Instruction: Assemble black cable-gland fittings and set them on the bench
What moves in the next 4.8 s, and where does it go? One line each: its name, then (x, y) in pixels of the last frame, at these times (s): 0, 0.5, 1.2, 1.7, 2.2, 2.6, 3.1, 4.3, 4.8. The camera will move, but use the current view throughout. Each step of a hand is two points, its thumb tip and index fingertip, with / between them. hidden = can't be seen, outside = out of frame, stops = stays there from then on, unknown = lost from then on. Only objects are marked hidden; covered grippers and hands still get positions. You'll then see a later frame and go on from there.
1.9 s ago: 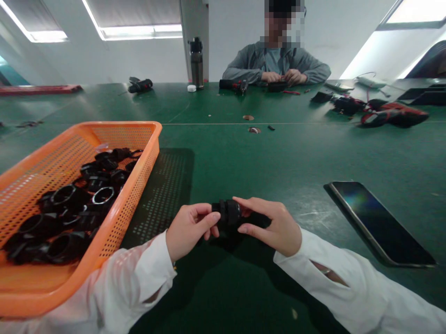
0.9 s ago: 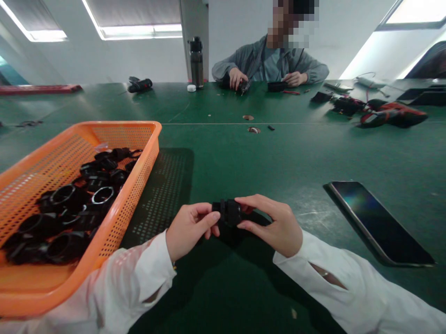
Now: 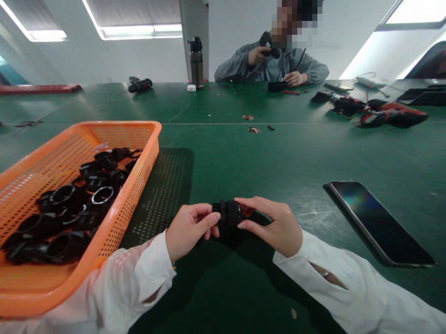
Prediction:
left hand: (223, 215)/(216, 228) (223, 216)/(216, 229) (224, 215)/(216, 227) (223, 216)/(218, 226) (223, 216)/(216, 228) (223, 216)/(219, 227) (227, 218)/(220, 228) (230, 227)/(227, 206) (229, 225)/(227, 199)

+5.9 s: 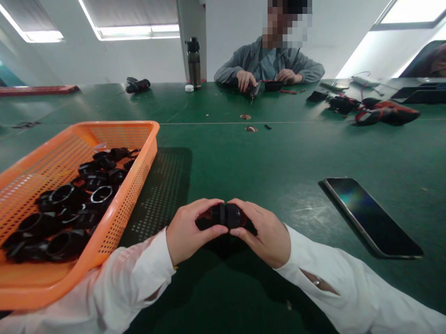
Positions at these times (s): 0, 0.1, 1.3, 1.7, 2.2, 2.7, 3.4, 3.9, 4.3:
left hand: (228, 227)/(225, 206) (228, 230)/(225, 207) (229, 228)/(225, 207) (228, 228)/(225, 206) (213, 192)/(225, 204) stops
right hand: (230, 223)/(225, 208) (230, 226)/(225, 210) (231, 229)/(227, 209) (231, 221)/(225, 208) (228, 217)/(222, 203) (227, 226)/(223, 204) (226, 216)/(223, 201) (227, 220)/(220, 200) (225, 229)/(223, 205)

